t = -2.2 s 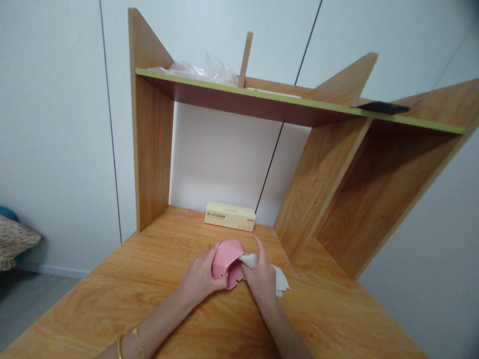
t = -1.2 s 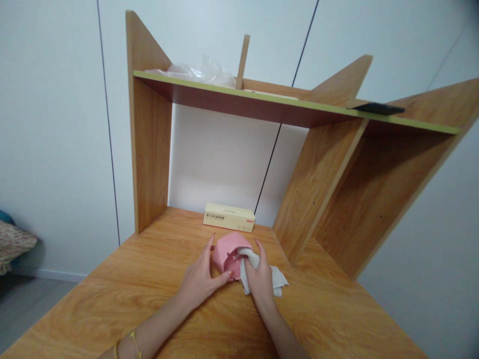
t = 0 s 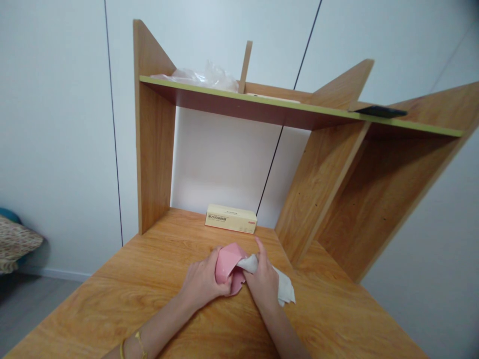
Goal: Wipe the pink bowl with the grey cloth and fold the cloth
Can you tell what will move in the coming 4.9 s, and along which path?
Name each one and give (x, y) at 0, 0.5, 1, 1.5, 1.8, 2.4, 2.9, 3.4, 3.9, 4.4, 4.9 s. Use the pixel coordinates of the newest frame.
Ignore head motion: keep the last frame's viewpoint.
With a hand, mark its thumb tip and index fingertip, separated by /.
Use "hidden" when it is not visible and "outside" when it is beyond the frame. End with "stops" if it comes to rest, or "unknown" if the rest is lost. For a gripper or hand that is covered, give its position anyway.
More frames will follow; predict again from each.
grey cloth: (280, 284) (278, 282) (271, 279) (274, 278) (280, 277) (276, 278) (269, 276) (276, 276) (271, 276) stops
left hand: (228, 278)/(224, 251) (238, 283)/(229, 252) (232, 279)/(223, 246) (231, 281)/(226, 250) (232, 280)/(225, 251) (228, 281)/(225, 250) (230, 277)/(222, 249) (227, 278)/(225, 245) (225, 277)/(222, 245) (223, 274)/(220, 245) unknown
right hand: (244, 261)/(256, 239) (247, 264)/(257, 240) (245, 260)/(255, 243) (244, 263)/(254, 245) (246, 260)/(256, 240) (244, 262)/(253, 243) (245, 260)/(252, 244) (246, 261)/(257, 245) (242, 263)/(249, 245) (239, 260)/(245, 243) (238, 260)/(244, 243)

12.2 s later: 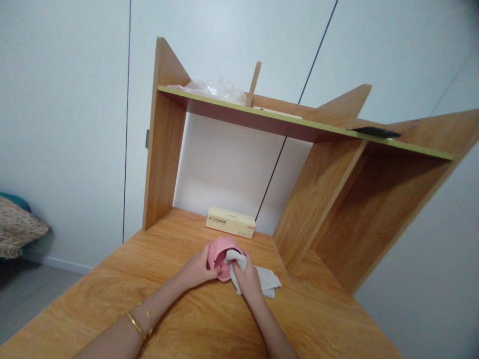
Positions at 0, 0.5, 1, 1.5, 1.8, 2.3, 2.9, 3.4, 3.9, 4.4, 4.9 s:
grey cloth: (261, 277) (262, 278) (261, 277) (260, 278) (261, 278) (269, 280) (271, 281) (271, 280) (269, 279) (266, 278) (270, 280)
right hand: (234, 262)/(237, 252) (234, 262)/(237, 252) (235, 263)/(238, 252) (235, 263)/(238, 252) (236, 263)/(238, 252) (240, 261)/(250, 245) (240, 262)/(253, 246) (241, 262)/(257, 243) (241, 263)/(250, 248) (238, 261)/(248, 250) (240, 262)/(252, 246)

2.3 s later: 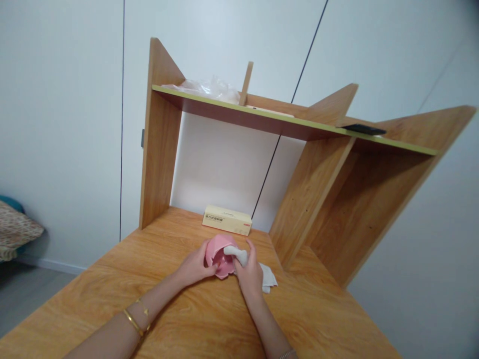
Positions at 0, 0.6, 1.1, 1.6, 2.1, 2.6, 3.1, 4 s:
left hand: (222, 268)/(217, 243) (222, 272)/(218, 243) (223, 273)/(218, 244) (220, 271)/(218, 244) (219, 267)/(217, 246) (219, 268)/(215, 244) (219, 270)/(215, 245) (220, 278)/(223, 249)

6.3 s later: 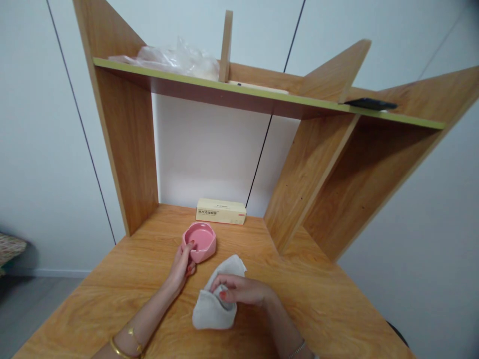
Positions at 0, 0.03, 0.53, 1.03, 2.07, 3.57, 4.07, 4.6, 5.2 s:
pink bowl: (200, 242) (200, 242) (210, 248) (254, 248) stops
grey cloth: (218, 296) (218, 302) (214, 312) (214, 312) (219, 313) (247, 317) (249, 317) (242, 306) (237, 305)
left hand: (194, 242)/(194, 248) (194, 242)/(194, 248) (201, 249)/(206, 244) (212, 262)/(212, 267) (211, 276)/(222, 276) (197, 285)/(211, 288) (227, 307)/(241, 310) (224, 295)/(237, 292) (204, 272)/(213, 266)
right hand: (219, 298)/(212, 300) (218, 296)/(212, 303) (214, 252)/(222, 234) (261, 248)/(260, 243) unknown

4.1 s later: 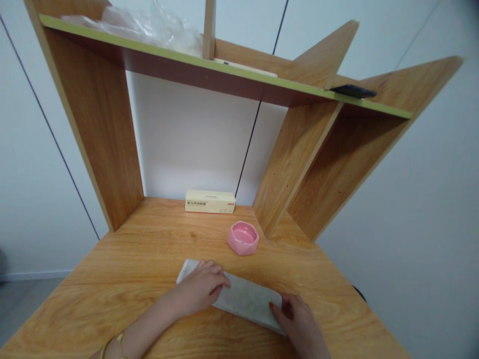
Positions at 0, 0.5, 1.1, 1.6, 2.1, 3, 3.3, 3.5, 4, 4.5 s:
grey cloth: (238, 297) (231, 288) (227, 287) (249, 276) (251, 272) stops
left hand: (218, 290)/(230, 291) (215, 280)/(227, 276) (195, 261)/(204, 254) (194, 262)/(204, 262) (204, 262)/(212, 253) stops
right hand: (274, 305)/(281, 309) (250, 273)/(248, 267) (255, 284)/(259, 275) (274, 272)/(272, 269) (230, 268)/(226, 254) (190, 268)/(190, 247) stops

